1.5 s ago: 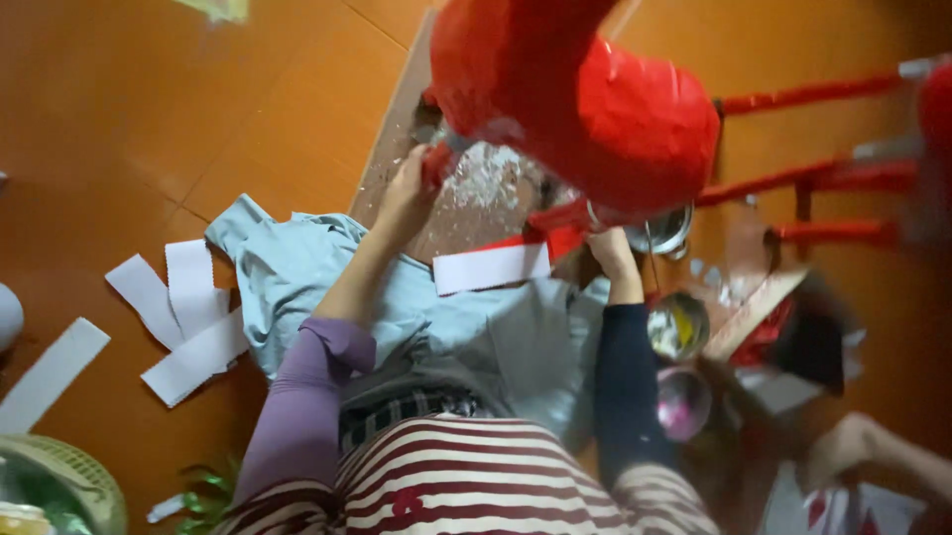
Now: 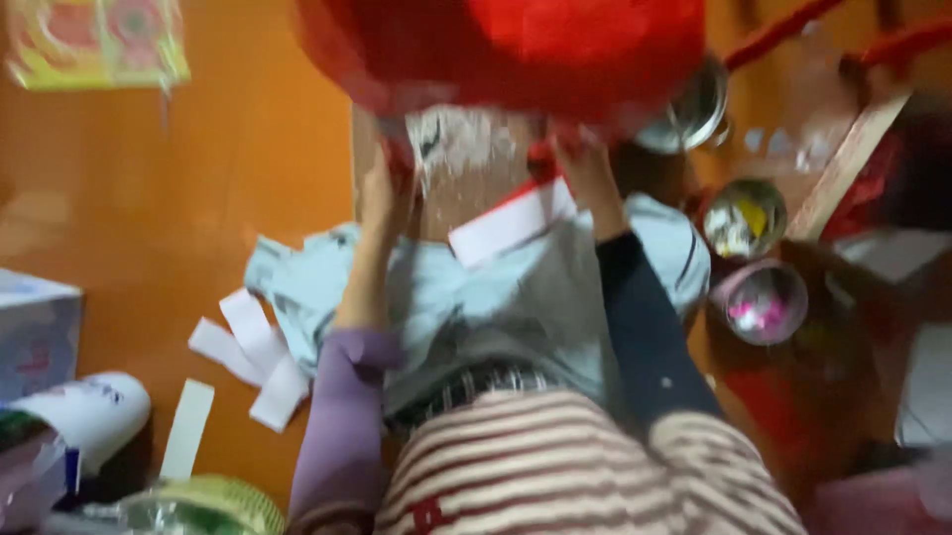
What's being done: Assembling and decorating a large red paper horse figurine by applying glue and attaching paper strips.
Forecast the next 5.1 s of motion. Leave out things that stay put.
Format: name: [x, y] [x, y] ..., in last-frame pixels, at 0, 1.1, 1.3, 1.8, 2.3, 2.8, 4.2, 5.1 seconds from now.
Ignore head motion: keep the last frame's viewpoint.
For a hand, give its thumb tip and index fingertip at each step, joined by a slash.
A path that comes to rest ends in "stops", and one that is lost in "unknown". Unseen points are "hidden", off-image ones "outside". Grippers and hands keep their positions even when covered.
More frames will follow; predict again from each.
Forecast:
red paper horse: [506, 52] [382, 59] [263, 140] [249, 264] [255, 273] [254, 271] [500, 46] [542, 68]
left hand: [412, 167]/[387, 137] [393, 183]/[388, 183] [428, 275]/[428, 262] [391, 217]/[377, 176] [392, 264]/[389, 261] [403, 268]/[396, 261] [394, 166]/[356, 147] [431, 169]/[391, 129]
right hand: [556, 136]/[557, 131] [534, 199]/[537, 173] [476, 247]/[470, 210] [472, 352]/[452, 289] [527, 303]/[485, 225] [543, 311]/[507, 241] [552, 157]/[566, 132] [558, 160]/[568, 140]

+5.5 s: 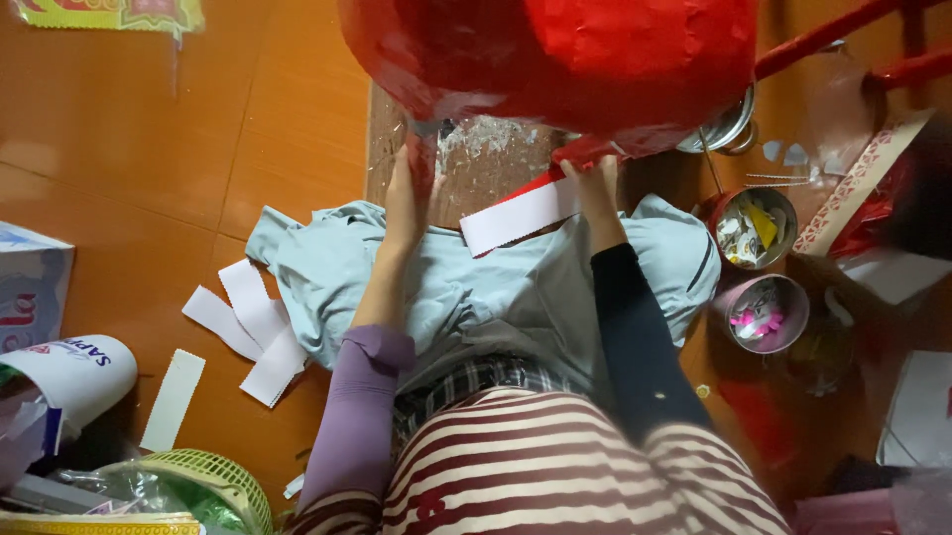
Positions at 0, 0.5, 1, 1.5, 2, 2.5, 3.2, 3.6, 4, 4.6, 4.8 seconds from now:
red paper horse: [558, 62] [554, 50] outside [476, 124] stops
left hand: [439, 176]/[413, 140] [432, 186]/[415, 173] [269, 103]/[207, 77] [469, 329]/[465, 322] [469, 366]/[476, 361] [673, 325]/[688, 322] [695, 286]/[701, 278] [706, 287]/[709, 282] [714, 305]/[728, 301] [709, 323]/[750, 314] [720, 334]/[746, 328]
right hand: [561, 162]/[572, 150] [555, 173]/[566, 160] [454, 185]/[459, 163] [447, 195]/[446, 180] [593, 248]/[572, 226] [680, 316]/[679, 319] [674, 309]/[676, 310] [783, 437]/[791, 458] [853, 444]/[895, 453] [741, 374]/[743, 359] [723, 339]/[717, 326]

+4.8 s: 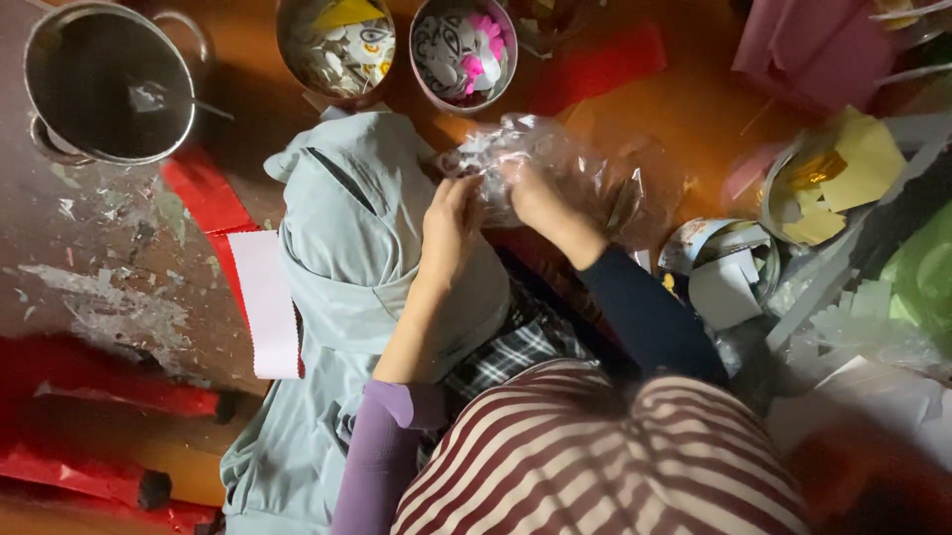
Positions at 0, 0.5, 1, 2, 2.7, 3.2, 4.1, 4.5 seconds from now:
clear plastic bag: [513, 160] [503, 152] [517, 163] [530, 139] [528, 151] [511, 157] [505, 172] [515, 179]
left hand: [468, 199]/[472, 174] [465, 203]/[465, 175] [462, 202]/[466, 172] [475, 174]/[469, 173] [477, 182]/[473, 170] [482, 187]/[474, 178] [485, 191]/[482, 184] [505, 215]/[496, 197]
right hand: [506, 166]/[496, 159] [464, 180]/[453, 147] [495, 168]/[481, 156] [535, 138]/[524, 135] [508, 162]/[496, 160] [542, 154]/[542, 124] [471, 189]/[467, 164] [555, 201]/[536, 195]

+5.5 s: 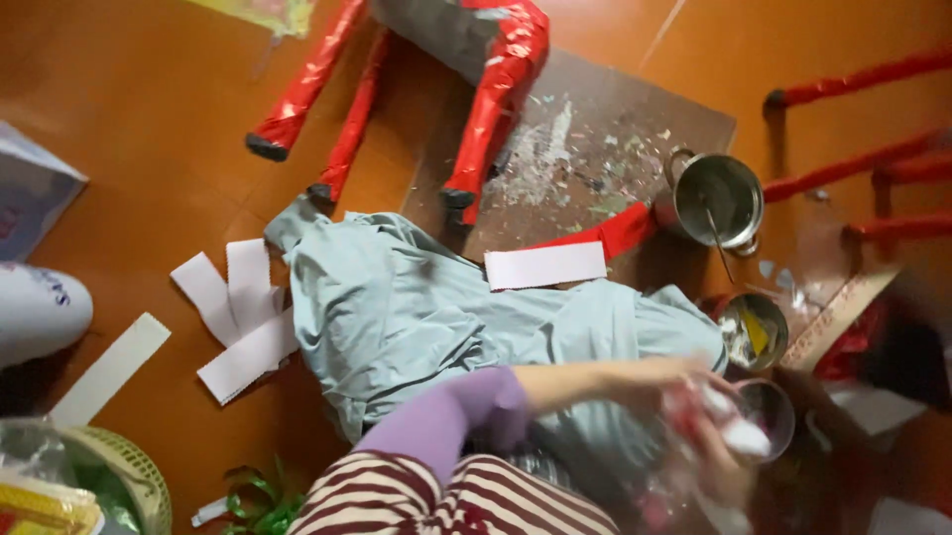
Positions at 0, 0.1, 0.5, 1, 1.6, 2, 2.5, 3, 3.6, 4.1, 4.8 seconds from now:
red paper horse: [454, 37] [454, 37] [454, 37] [454, 37] [454, 37] [454, 37] [454, 37] [378, 76] [400, 125] [396, 121] [389, 112]
clear plastic bag: [677, 483] hidden hidden hidden hidden hidden hidden hidden [647, 422] stops
wad of white paper scraps: [721, 419] [648, 340] [467, 280] [489, 262] [398, 249] [338, 240] [331, 266] [276, 250] [457, 170] [467, 177] hidden
left hand: [693, 396]/[728, 402] [624, 306]/[664, 339] [473, 235]/[487, 249] [503, 239]/[513, 245] [481, 250]/[501, 254] [355, 230]/[361, 241] [347, 262]/[335, 252] [291, 230]/[289, 232] [455, 180]/[461, 158] [462, 203]/[466, 194] [462, 186]/[462, 183]
right hand: [694, 414]/[697, 391] [635, 344]/[638, 324] [474, 282]/[470, 257] [483, 276]/[492, 253] [478, 260]/[487, 232] [474, 205]/[487, 171] [427, 158]/[421, 107] [515, 159]/[523, 128] [529, 224]/[535, 192] stops

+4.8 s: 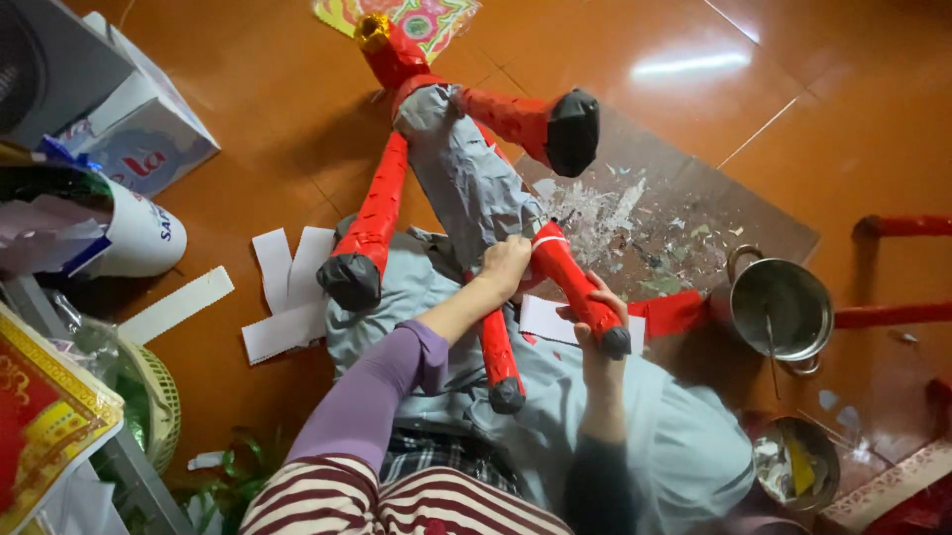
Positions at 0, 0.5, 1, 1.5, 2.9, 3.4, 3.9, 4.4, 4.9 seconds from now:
red paper horse: [469, 171] [467, 173] [469, 173] [473, 171] [465, 175] [464, 186] [472, 126] [526, 188] [538, 198]
left hand: [521, 256]/[521, 253] [522, 266]/[525, 258] [519, 255]/[517, 252] [527, 244]/[545, 202] [518, 251]/[532, 206] [437, 237]/[424, 210] [394, 157]/[363, 126] [569, 273]/[570, 240] [569, 268]/[568, 218]
right hand: [580, 327]/[594, 295] [578, 324]/[592, 291] [580, 319]/[594, 287] [578, 318]/[594, 287] [575, 314]/[590, 281] [572, 323]/[586, 285] [612, 248]/[637, 211] [722, 227]/[719, 204] [697, 298]/[679, 278]

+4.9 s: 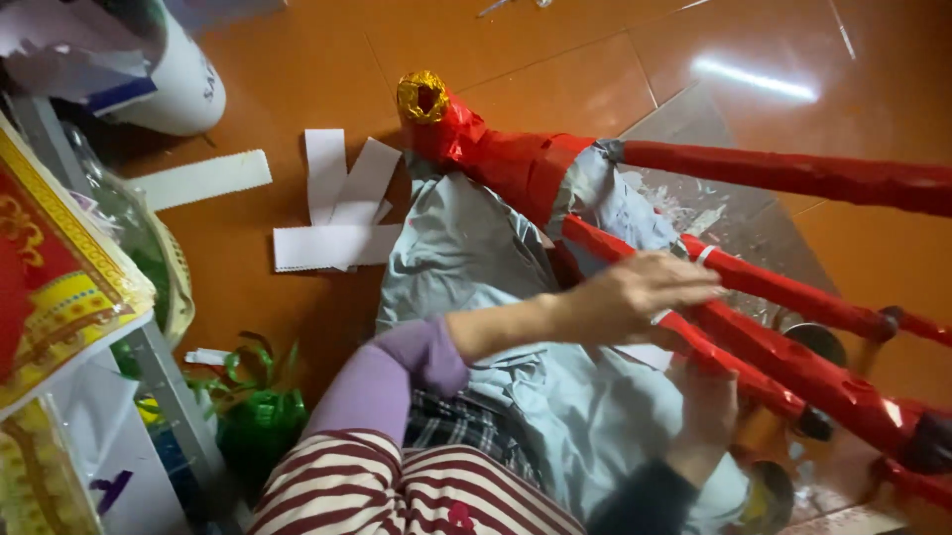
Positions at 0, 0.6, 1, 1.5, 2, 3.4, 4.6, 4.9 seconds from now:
red paper horse: [610, 208] [604, 227] [609, 226] [606, 225] [609, 224] [560, 58] stops
left hand: [673, 328]/[704, 282] [428, 101]/[438, 92] [427, 91]/[431, 86] [426, 95]/[424, 78] [422, 90]/[419, 55] [527, 205]/[564, 207] [609, 271]/[636, 291] [580, 250]/[604, 271]
right hand: [735, 371]/[721, 343] [713, 383]/[706, 364] [720, 383]/[705, 366] [718, 381]/[709, 363] [719, 386]/[707, 366] [563, 294]/[558, 286] [622, 331]/[635, 324] [622, 331]/[626, 327]

